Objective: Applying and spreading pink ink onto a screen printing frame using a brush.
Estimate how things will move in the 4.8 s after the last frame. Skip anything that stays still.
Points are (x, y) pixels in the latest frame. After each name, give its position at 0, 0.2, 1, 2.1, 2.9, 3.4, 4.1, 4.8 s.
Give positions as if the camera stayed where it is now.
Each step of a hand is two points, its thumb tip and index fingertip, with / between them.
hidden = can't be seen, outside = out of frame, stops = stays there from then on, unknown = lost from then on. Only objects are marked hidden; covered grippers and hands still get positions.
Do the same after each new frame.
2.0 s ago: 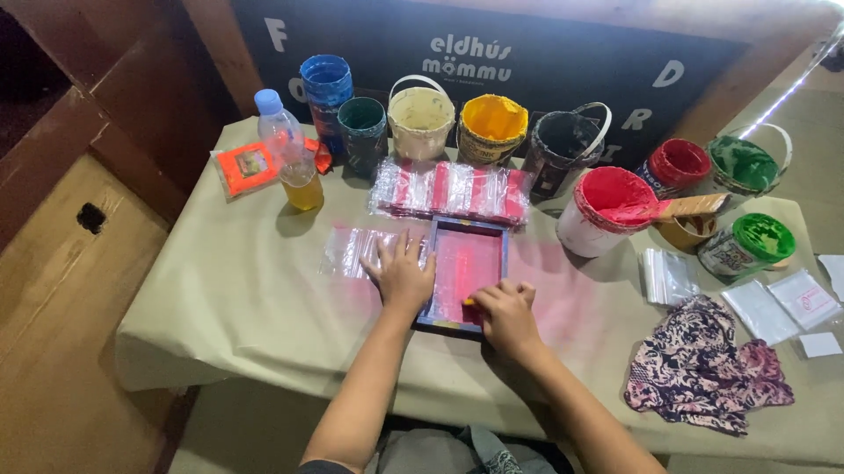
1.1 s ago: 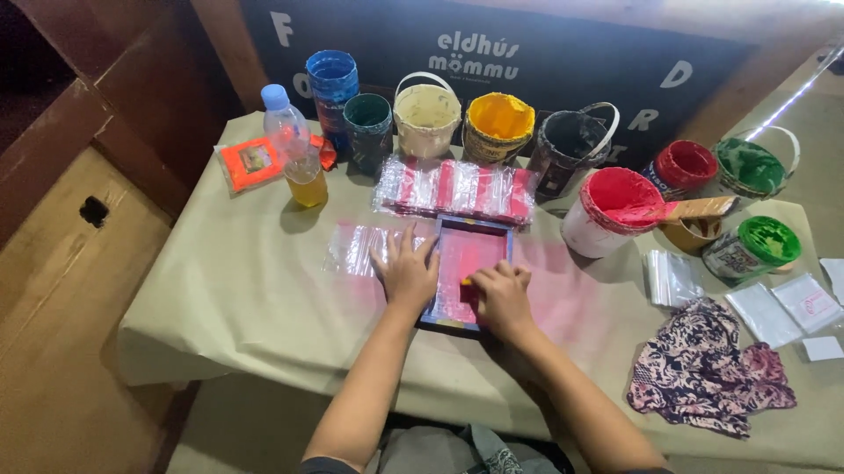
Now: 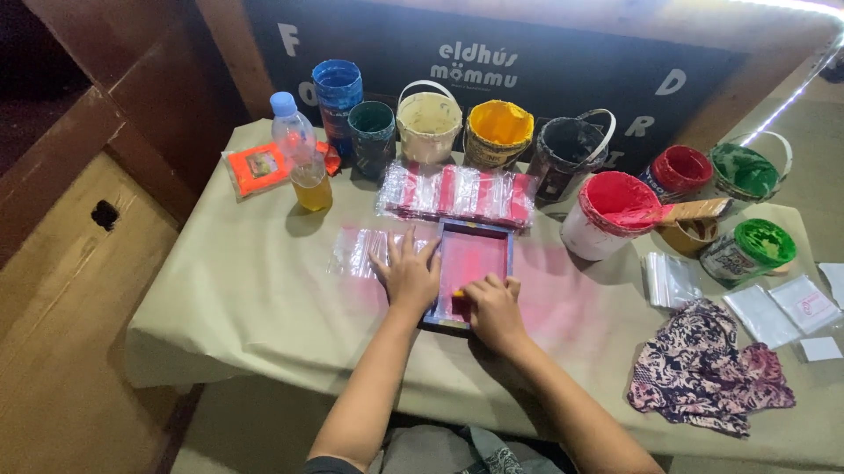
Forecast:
small yellow squeegee: (460, 295) (462, 311) (453, 284) (471, 309) (481, 285) (489, 258) (477, 310) (471, 280)
right hand: (471, 304)/(462, 298) (475, 321)/(463, 312) (455, 290)/(455, 290) (479, 319)/(472, 313) (487, 288)/(485, 289) (493, 259)/(493, 257) (486, 314)/(480, 313) (477, 285)/(472, 284)

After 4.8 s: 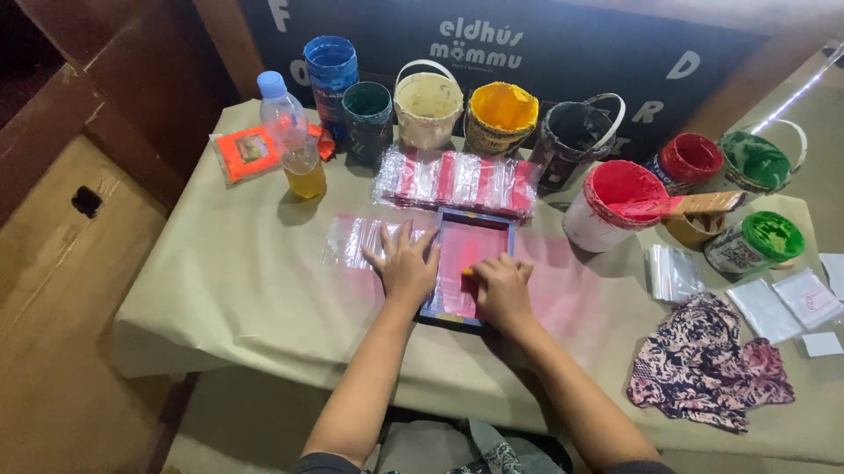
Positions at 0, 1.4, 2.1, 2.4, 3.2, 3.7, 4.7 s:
small yellow squeegee: (470, 273) (467, 309) (477, 285) (477, 320) (496, 319) stops
left hand: (438, 249)/(435, 233) (434, 243)/(443, 225) (439, 241)/(442, 220) (440, 241)/(441, 220) (421, 246)/(426, 241) (420, 258)/(425, 247) (427, 259)/(432, 244)
right hand: (476, 278)/(470, 277) (472, 310)/(463, 305) (478, 287)/(473, 287) (476, 320)/(470, 313) (514, 244)/(524, 222) (501, 275)/(511, 241) (497, 269)/(502, 237)

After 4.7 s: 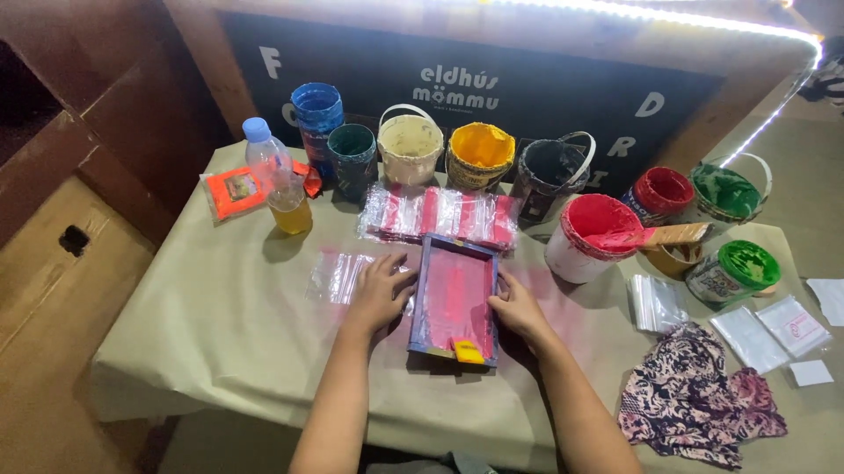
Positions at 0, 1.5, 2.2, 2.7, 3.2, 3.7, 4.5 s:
blue wooden screen printing frame: (456, 300) (464, 291) (443, 299) (409, 285) (403, 289) (407, 291) (415, 293)
left hand: (413, 290)/(418, 275) (415, 292)/(421, 275) (415, 273)/(408, 252) (376, 268)/(370, 252) (374, 271)/(368, 256) (379, 272)/(372, 257) (390, 274)/(383, 260)
right hand: (482, 300)/(487, 267) (497, 293)/(501, 255) (482, 303)/(491, 264) (485, 288)/(484, 264) (473, 299)/(469, 294) (471, 298)/(472, 285) (467, 302)/(458, 290)

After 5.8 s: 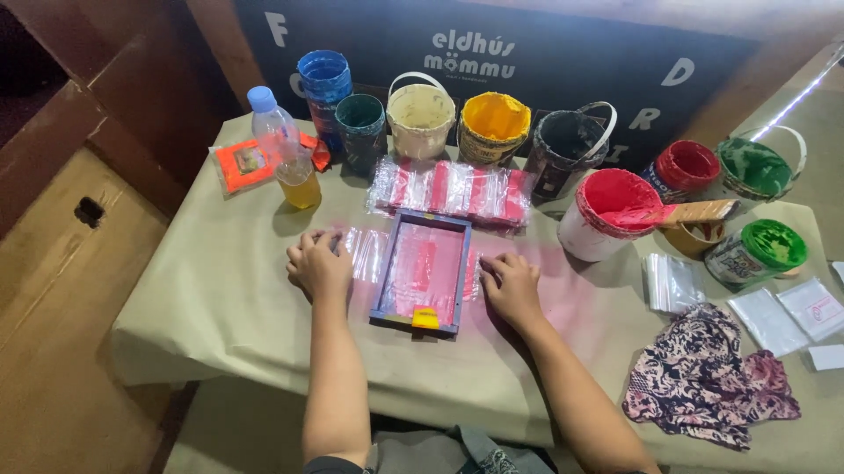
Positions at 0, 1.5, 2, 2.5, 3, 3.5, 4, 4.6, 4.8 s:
small yellow squeegee: (425, 317) (390, 288) (392, 250) (385, 291) (399, 264) (397, 259) (386, 277) (399, 252) (403, 233)
left hand: (342, 244)/(338, 237) (389, 249)/(404, 235) (389, 249)/(405, 233) (389, 250)/(403, 227) stops
right hand: (483, 275)/(482, 263) (437, 275)/(432, 275) (432, 250)/(432, 248) (430, 296)/(431, 291) (443, 274)/(430, 266) (437, 268)/(429, 258) (440, 291)/(420, 277) (442, 263)/(434, 253) (442, 235)/(436, 236)

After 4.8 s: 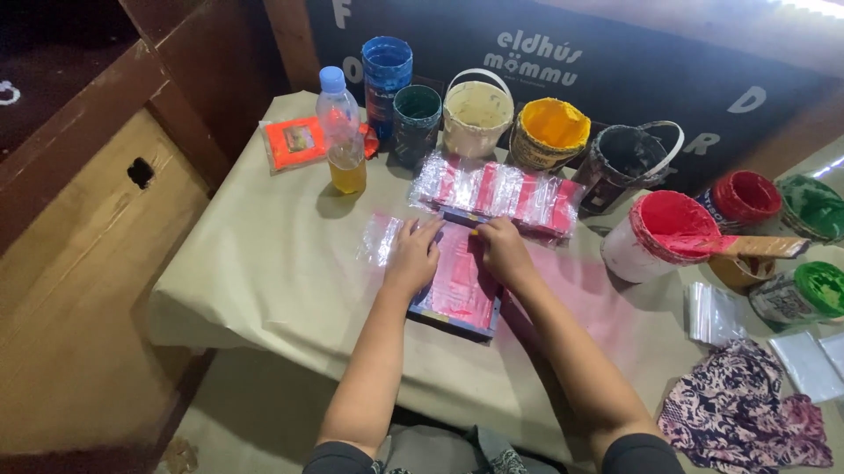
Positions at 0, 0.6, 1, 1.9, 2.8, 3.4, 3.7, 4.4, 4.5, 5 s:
small yellow squeegee: (475, 233) (471, 313) (490, 235) (478, 256) (486, 248) (479, 281) (468, 310) (472, 272) (470, 285) (480, 237)
right hand: (482, 237)/(476, 236) (483, 317)/(469, 314) (493, 238)/(489, 238) (475, 257)/(472, 261) (486, 255)/(486, 256) (484, 287)/(477, 284) (474, 314)/(466, 308) (476, 280)/(474, 278) (476, 292)/(469, 289) (484, 244)/(478, 242)

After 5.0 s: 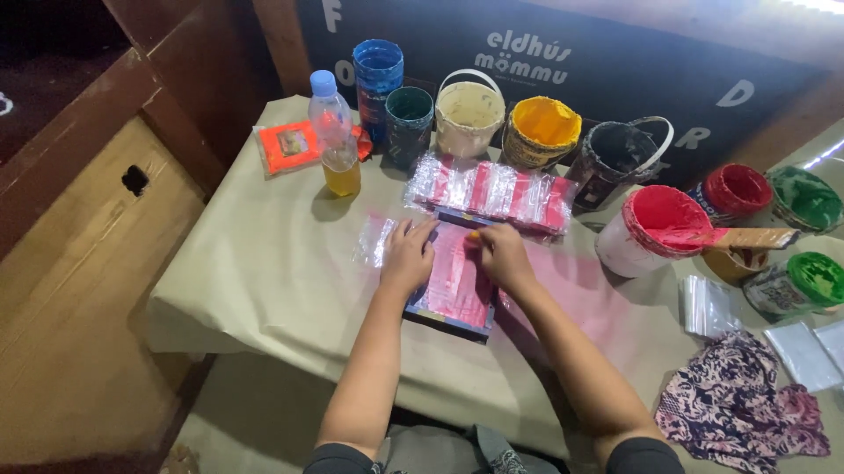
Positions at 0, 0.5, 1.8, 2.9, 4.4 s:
small yellow squeegee: (475, 237) (454, 291) (443, 310) (458, 292) (479, 255)
right hand: (479, 245)/(472, 243) (459, 299)/(453, 292) (452, 315)/(444, 312) (465, 312)/(454, 302) (489, 266)/(484, 262)

